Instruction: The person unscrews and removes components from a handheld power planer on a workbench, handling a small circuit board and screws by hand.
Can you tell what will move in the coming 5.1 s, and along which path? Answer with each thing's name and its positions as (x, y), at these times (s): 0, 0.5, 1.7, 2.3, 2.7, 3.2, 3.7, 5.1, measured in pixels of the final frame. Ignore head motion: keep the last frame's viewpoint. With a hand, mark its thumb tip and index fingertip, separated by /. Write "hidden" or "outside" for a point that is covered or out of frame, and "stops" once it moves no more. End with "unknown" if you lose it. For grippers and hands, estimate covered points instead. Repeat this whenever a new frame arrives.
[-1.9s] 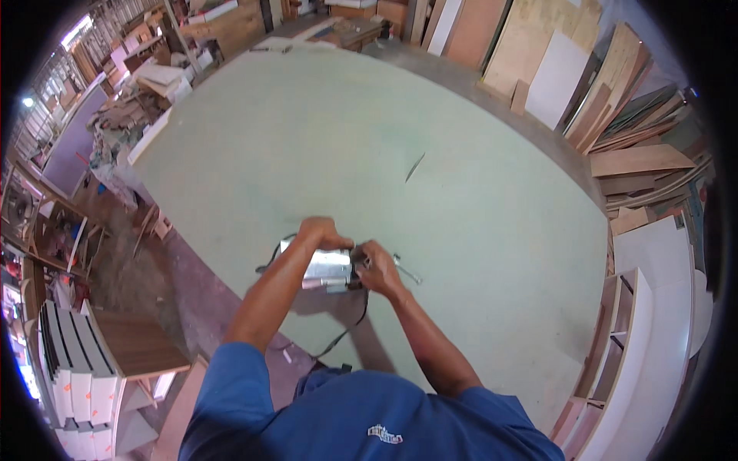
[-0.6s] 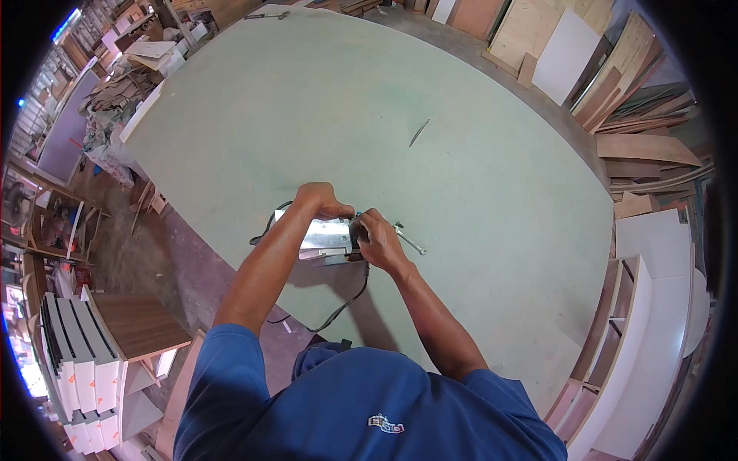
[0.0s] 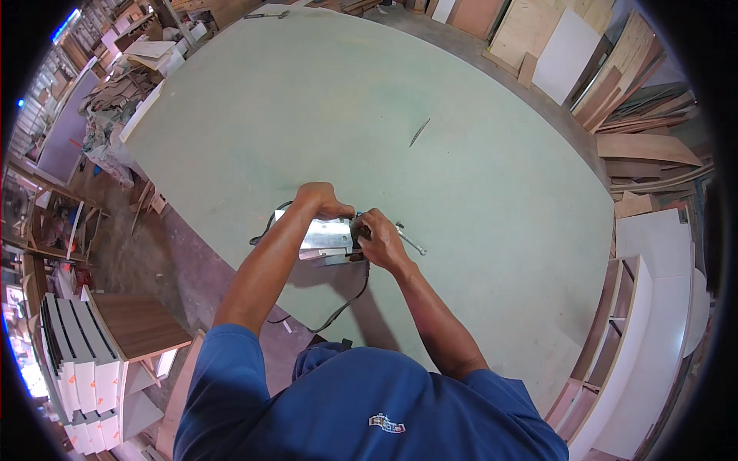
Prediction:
small green rectangular plate: hidden hidden hidden (357, 234) (357, 234) (357, 234) (356, 236) (390, 237)
left hand: (354, 214)/(323, 209) (352, 214)/(323, 209) (354, 215)/(322, 210) (341, 196)/(326, 202) (342, 198)/(325, 204) stops
right hand: (360, 233)/(360, 225) (359, 234)/(358, 225) (362, 232)/(359, 224) (357, 224)/(357, 216) (358, 223)/(355, 214) (357, 223)/(355, 214) (357, 222)/(356, 216) (408, 230)/(408, 230)

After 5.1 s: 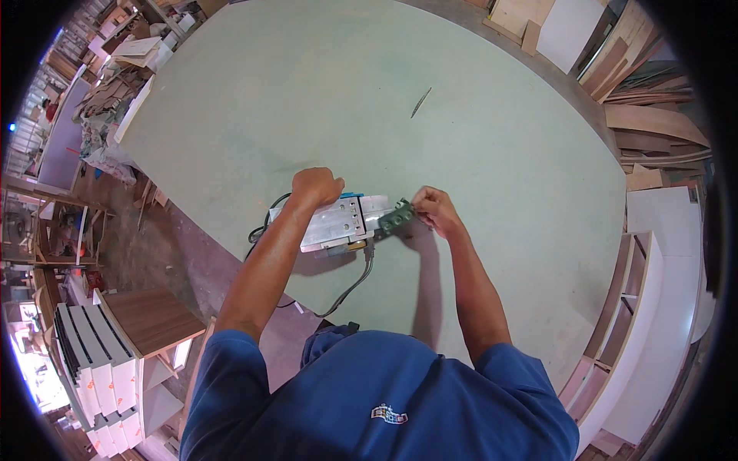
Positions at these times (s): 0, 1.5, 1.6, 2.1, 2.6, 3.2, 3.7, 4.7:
blue and silver power planer: (332, 222) (334, 226) (334, 226) (335, 226) (333, 225) (334, 229) (333, 235) (337, 240)
small green rectangular plate: (395, 217) (407, 232) stops
right hand: (414, 208)/(415, 207) (360, 201)/(358, 195) (360, 202)/(357, 195) (355, 202)/(356, 197) (353, 201)/(354, 197) (354, 203)/(354, 201) (359, 207)/(358, 204) (354, 214)/(357, 208)

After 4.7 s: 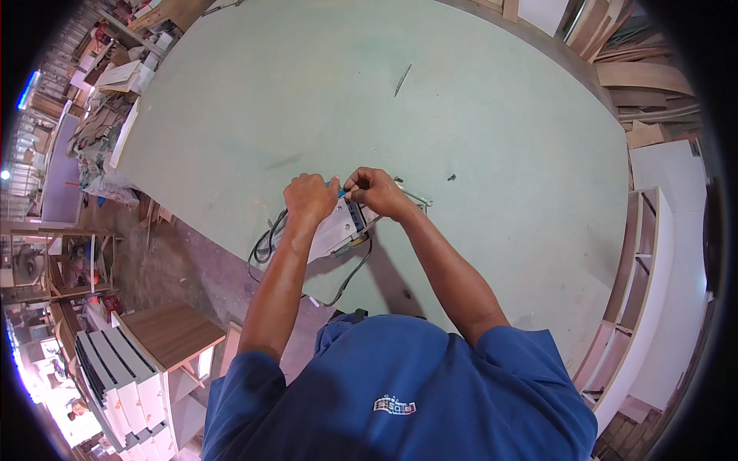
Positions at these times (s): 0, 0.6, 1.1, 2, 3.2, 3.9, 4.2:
blue and silver power planer: (334, 228) (334, 232) (340, 252) (346, 242) stops
left hand: (336, 178)/(315, 190) (332, 193)/(313, 194) (339, 215)/(338, 195) (340, 262)/(339, 234) (347, 246)/(344, 231) (342, 243)/(343, 232) (335, 230)/(338, 224)
right hand: (347, 200)/(349, 194) (357, 207)/(357, 203) (361, 249)/(366, 242) (362, 262)/(359, 247) (366, 265)/(360, 243) (360, 262)/(355, 237) (365, 258)/(357, 239)

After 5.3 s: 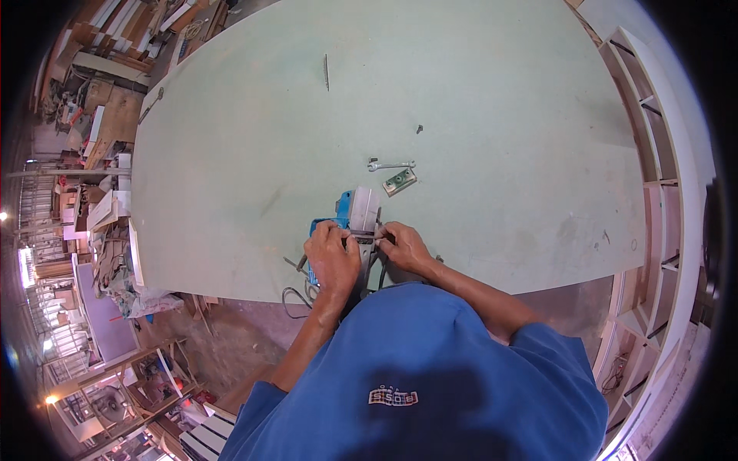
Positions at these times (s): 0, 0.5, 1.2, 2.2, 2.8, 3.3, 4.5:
left hand: (350, 239)/(345, 236) (350, 239)/(345, 234) (348, 233)/(343, 226) (345, 231)/(331, 222) stops
right hand: (383, 243)/(378, 237) (381, 252)/(371, 242) (384, 264)/(371, 237) (386, 259)/(368, 232) (378, 253)/(367, 236) (375, 249)/(367, 241) (367, 240)/(372, 236)

